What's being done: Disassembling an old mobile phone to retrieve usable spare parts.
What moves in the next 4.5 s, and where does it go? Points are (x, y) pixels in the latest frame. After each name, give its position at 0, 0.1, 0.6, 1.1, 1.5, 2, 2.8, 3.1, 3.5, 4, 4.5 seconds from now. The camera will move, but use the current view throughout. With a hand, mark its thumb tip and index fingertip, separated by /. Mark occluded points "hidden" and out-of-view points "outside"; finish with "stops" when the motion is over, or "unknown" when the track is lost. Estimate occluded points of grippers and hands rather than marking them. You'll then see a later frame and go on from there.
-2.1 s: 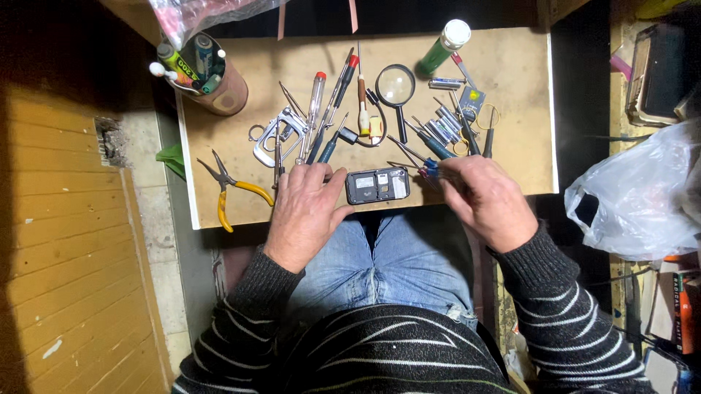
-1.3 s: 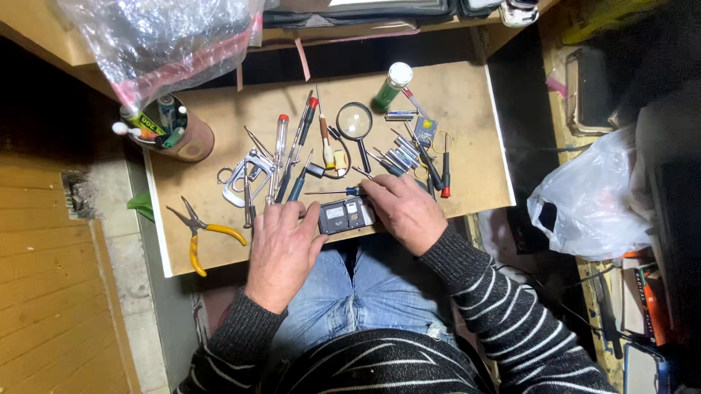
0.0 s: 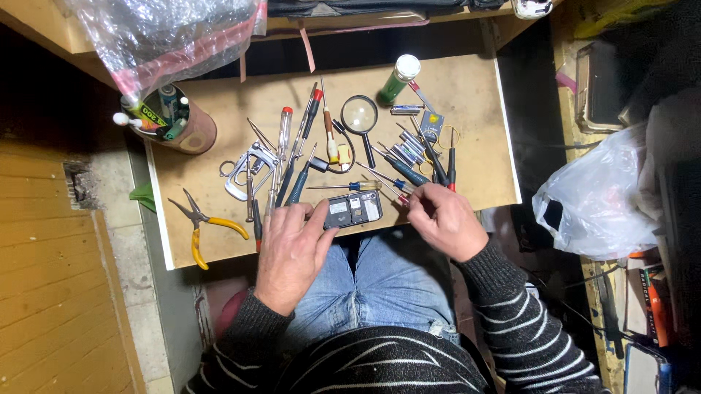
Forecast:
purple and red screwdriver: (402, 201) (401, 201) (384, 224) (410, 233) (405, 229) (412, 217) (375, 197) (374, 198) (372, 197) (373, 196) (369, 190)
left hand: (335, 231)/(327, 205) (346, 228)/(342, 205) (361, 206)/(369, 200) (360, 226)/(370, 225) (356, 243)/(354, 210) (353, 241)/(348, 205) (343, 231)/(325, 198) stops
right hand: (410, 204)/(412, 206) (409, 208)/(408, 209) (391, 228)/(383, 229) (415, 242)/(409, 230) (408, 236)/(404, 223) (415, 226)/(411, 216) (374, 204)/(374, 196) (374, 204)/(373, 193) (373, 203)/(373, 193) (372, 202)/(372, 195) (365, 190)/(374, 188)

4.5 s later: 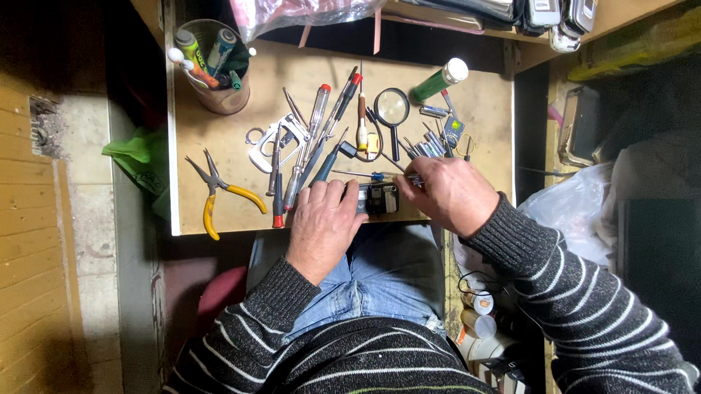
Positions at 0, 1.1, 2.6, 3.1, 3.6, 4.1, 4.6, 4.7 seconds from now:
purple and red screwdriver: (405, 181) (390, 185) hidden hidden hidden (391, 193) stops
left hand: (363, 220)/(353, 182) (363, 218)/(352, 187) (366, 189)/(363, 202) (367, 190)/(360, 202) (375, 189)/(365, 197) (371, 196)/(370, 201) (368, 188)/(366, 200) (368, 188)/(370, 202)
right hand: (403, 180)/(409, 180) (392, 191)/(415, 203) (387, 196)/(412, 205) (388, 182)/(414, 203) (382, 190)/(417, 204) (412, 196)/(428, 190) (412, 184)/(397, 174) (382, 183)/(422, 188)

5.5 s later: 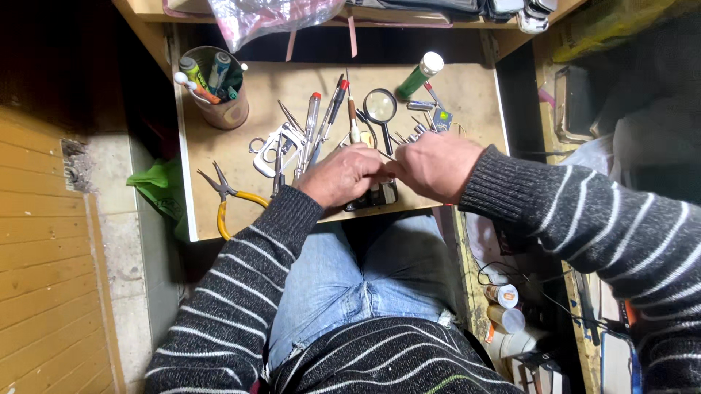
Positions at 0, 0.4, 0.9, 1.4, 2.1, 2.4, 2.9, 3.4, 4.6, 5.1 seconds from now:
right hand: (382, 170)/(416, 172) (378, 174)/(389, 161) (384, 165)/(405, 170) (390, 171)/(406, 176) (381, 179)/(407, 169) (388, 182)/(389, 169) (378, 170)/(405, 167) (392, 173)/(405, 179) (392, 173)/(404, 178) (390, 172)/(398, 174)

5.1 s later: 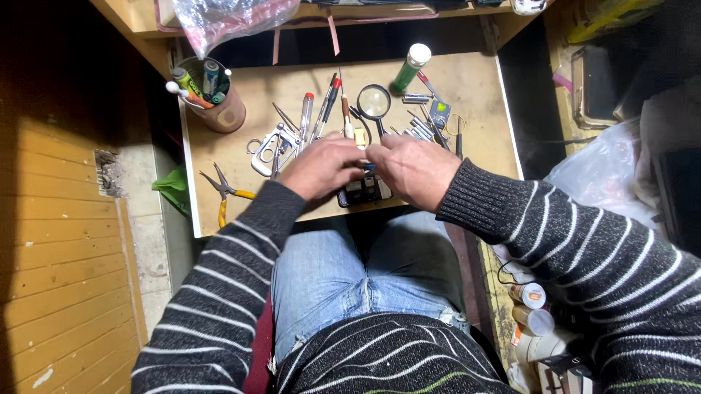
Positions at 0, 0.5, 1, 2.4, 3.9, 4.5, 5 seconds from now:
purple and red screwdriver: hidden (381, 167) (413, 166) (411, 176) (358, 172) stops
left hand: (370, 176)/(369, 174) (350, 176)/(352, 173) (364, 178)/(356, 180) (364, 172)/(359, 171) (362, 204)/(347, 170) (362, 205)/(343, 188) (360, 202)/(342, 190)
right hand: (375, 166)/(385, 168) (395, 163)/(386, 166) (422, 172)/(414, 165) (418, 193)/(415, 179) (364, 177)/(366, 165) (361, 181)/(366, 164) (361, 183)/(364, 165)

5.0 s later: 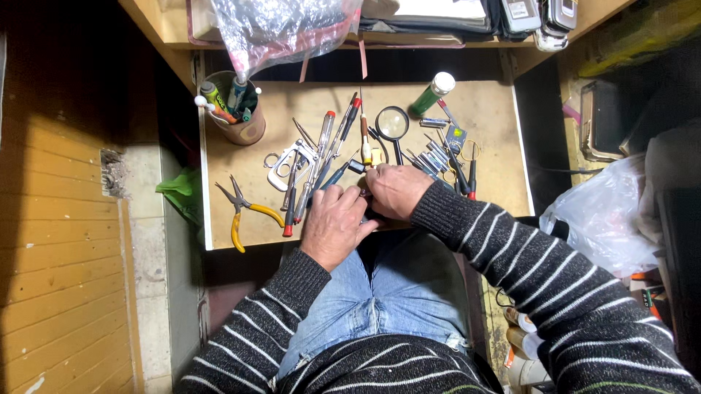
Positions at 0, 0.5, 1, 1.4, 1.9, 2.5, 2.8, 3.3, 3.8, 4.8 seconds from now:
purple and red screwdriver: (366, 194) (386, 187) (407, 183) (407, 181) (406, 180) (406, 180) (407, 179) (406, 180) (394, 179) (392, 169)
left hand: (374, 224)/(357, 211) (372, 229)/(363, 202) (383, 224)/(370, 190) (384, 223)/(371, 192) (383, 224)/(371, 192) (384, 224)/(372, 192) (385, 224)/(371, 192) (384, 224)/(372, 192) (369, 191)/(378, 187) (381, 184)/(391, 181)
right hand: (374, 203)/(377, 185) (392, 188)/(391, 183) (406, 180)/(407, 178) (400, 177)/(402, 175) (401, 174)/(403, 174) (401, 174)/(403, 174) (399, 175)/(401, 175) (399, 173)/(401, 173) (382, 184)/(385, 178) (389, 169)/(391, 160)

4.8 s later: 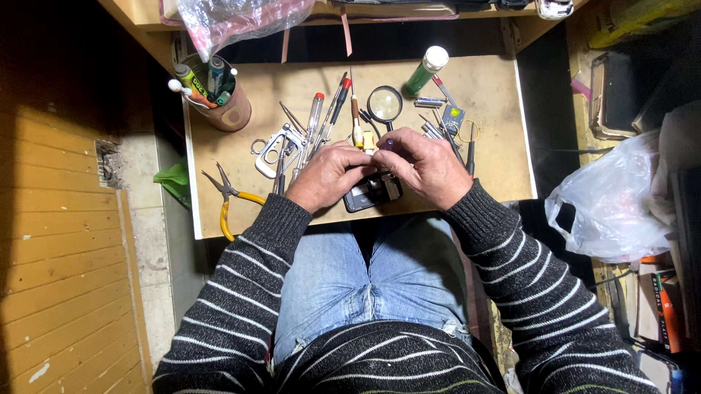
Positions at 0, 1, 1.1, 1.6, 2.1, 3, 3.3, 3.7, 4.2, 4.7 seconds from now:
purple and red screwdriver: (382, 151) (383, 151) (383, 151) (384, 153) (389, 162) (378, 172) (378, 170) hidden hidden hidden
left hand: (373, 167)/(383, 164) (371, 169)/(381, 165) (372, 168)/(382, 165) (371, 168)/(383, 165) (356, 196)/(358, 189) (363, 209)/(357, 200) (362, 208)/(358, 198) (365, 209)/(361, 195) (368, 181)/(369, 183) (384, 176)/(382, 178)
right hand: (378, 151)/(380, 141) (379, 152)/(381, 144) (380, 153)/(381, 145) (381, 154)/(382, 146) (383, 167)/(384, 155) (380, 171)/(387, 166) (391, 169)/(392, 171) (383, 172)/(374, 170) (376, 180)/(370, 174) (381, 170)/(394, 165)

